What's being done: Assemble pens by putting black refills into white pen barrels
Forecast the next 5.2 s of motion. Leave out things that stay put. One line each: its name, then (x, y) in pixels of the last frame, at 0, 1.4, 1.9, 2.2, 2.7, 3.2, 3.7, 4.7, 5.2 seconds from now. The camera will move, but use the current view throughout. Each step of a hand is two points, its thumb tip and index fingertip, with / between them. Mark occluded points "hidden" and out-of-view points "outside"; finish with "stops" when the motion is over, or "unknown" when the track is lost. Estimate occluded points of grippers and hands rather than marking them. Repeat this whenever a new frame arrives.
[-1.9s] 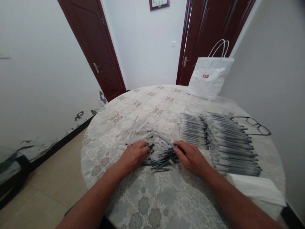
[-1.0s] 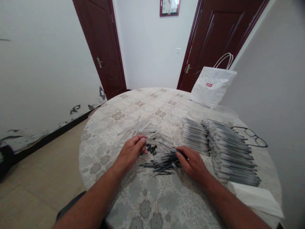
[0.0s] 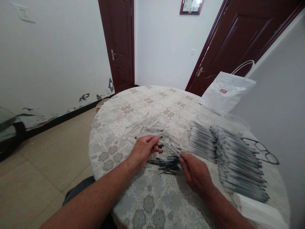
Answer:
white barrel pen: (170, 148) (203, 132) hidden hidden hidden hidden hidden hidden hidden
white pen barrel: hidden hidden hidden hidden hidden hidden (174, 136) (152, 136) (151, 135)
left hand: (160, 138)/(161, 140) (158, 143)/(160, 141) (155, 141)/(157, 139) (154, 141)/(156, 139) (156, 148)/(159, 146) (154, 145)/(156, 143) (157, 145)/(158, 141) (154, 133)/(155, 136) (155, 136)/(152, 135)
right hand: (182, 162)/(177, 156) (206, 135)/(206, 135) (211, 137)/(207, 138) (207, 137)/(204, 137) (189, 148)/(185, 146) (175, 142)/(174, 140) (186, 136)/(184, 138) (174, 165)/(173, 164) (171, 167)/(169, 167)

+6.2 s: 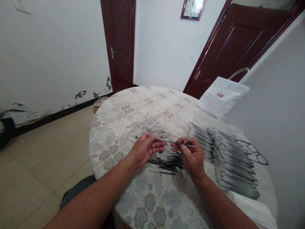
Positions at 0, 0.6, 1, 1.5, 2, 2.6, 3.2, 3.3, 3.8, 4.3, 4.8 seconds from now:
white pen barrel: (153, 137) (162, 146) (158, 142) (146, 130) (143, 130) (143, 131) (146, 133) (148, 134) (153, 136) stops
left hand: (157, 135)/(154, 137) (166, 147)/(162, 146) (160, 140)/(159, 141) (146, 128)/(146, 130) (146, 128)/(144, 131) (145, 128)/(144, 130) (151, 131)/(149, 133) (152, 132)/(151, 134) (154, 134)/(153, 136) stops
right hand: (182, 145)/(184, 145) (172, 152)/(170, 153) (177, 147)/(174, 141) (169, 149)/(165, 148) (161, 154)/(162, 153) (158, 154)/(159, 153) (173, 142)/(169, 150) (172, 142)/(168, 148) (167, 144)/(168, 141) stops

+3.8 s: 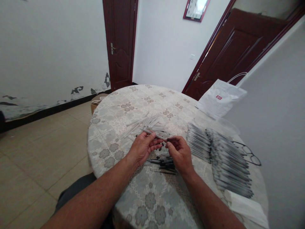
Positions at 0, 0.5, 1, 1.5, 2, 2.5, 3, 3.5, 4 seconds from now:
left hand: (157, 133)/(155, 135) (157, 134)/(155, 134) (158, 135)/(155, 135) (161, 137)/(157, 137) (161, 138)/(157, 138) (161, 138)/(157, 137) (162, 138)/(158, 138) (162, 139)/(159, 139) (158, 133)/(156, 133)
right hand: (169, 143)/(169, 140) (168, 143)/(168, 140) (168, 144)/(167, 140) (170, 142)/(168, 149) (169, 144)/(167, 146) (169, 145)/(168, 146) (170, 145)/(168, 146) (170, 146)/(169, 147) (173, 143)/(173, 152)

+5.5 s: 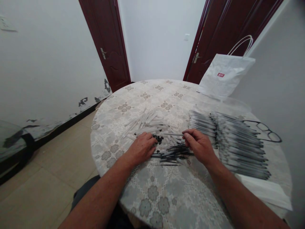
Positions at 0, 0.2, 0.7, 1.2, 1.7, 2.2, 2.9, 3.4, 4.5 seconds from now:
white pen barrel: (171, 135) (171, 134) (170, 135) (170, 136) (169, 135) (161, 138) (165, 141) (198, 120) hidden
left hand: (154, 148)/(158, 145) (151, 145)/(156, 144) (155, 144)/(156, 144) (154, 137)/(157, 135) (155, 136)/(157, 134) (151, 131)/(154, 131) (160, 140)/(162, 138) (152, 136)/(154, 135) (147, 141)/(150, 139)
right hand: (185, 134)/(183, 135) (186, 134)/(183, 135) (185, 135)/(182, 135) (185, 136)/(183, 136) (184, 137)/(182, 136) (172, 149)/(167, 143) (171, 146)/(167, 145) (200, 124)/(199, 123) (187, 138)/(184, 137)

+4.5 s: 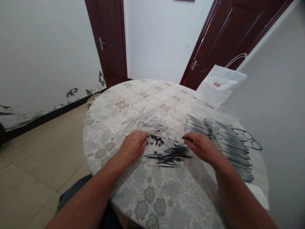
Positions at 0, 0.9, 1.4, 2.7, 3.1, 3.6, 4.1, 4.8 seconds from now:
black pen refill: hidden hidden hidden hidden (175, 143) (188, 130) (189, 130) (179, 134)
left hand: (146, 141)/(149, 140) (148, 155)/(149, 158) (133, 133)/(133, 131) (132, 142)/(135, 142) (129, 145)/(132, 144) (162, 135)/(160, 133) (167, 135)/(164, 134) (166, 135)/(160, 129)
right hand: (186, 141)/(182, 140) (175, 149)/(173, 149) (175, 151)/(172, 150) (175, 152)/(174, 153) (178, 146)/(176, 146) (187, 133)/(185, 133) (190, 131)/(188, 131) (181, 137)/(179, 135)

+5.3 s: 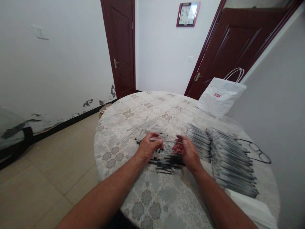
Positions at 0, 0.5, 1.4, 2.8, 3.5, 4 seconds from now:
white pen barrel: (158, 141) (160, 141) (148, 133) stops
left hand: (163, 141)/(158, 136) (166, 143)/(161, 136) (153, 133)/(149, 130) (148, 130)/(147, 130) stops
right hand: (184, 141)/(178, 138) (176, 147)/(173, 136) (164, 166)/(164, 164) (165, 153)/(159, 150) (162, 156)/(157, 153) (161, 156)/(157, 153)

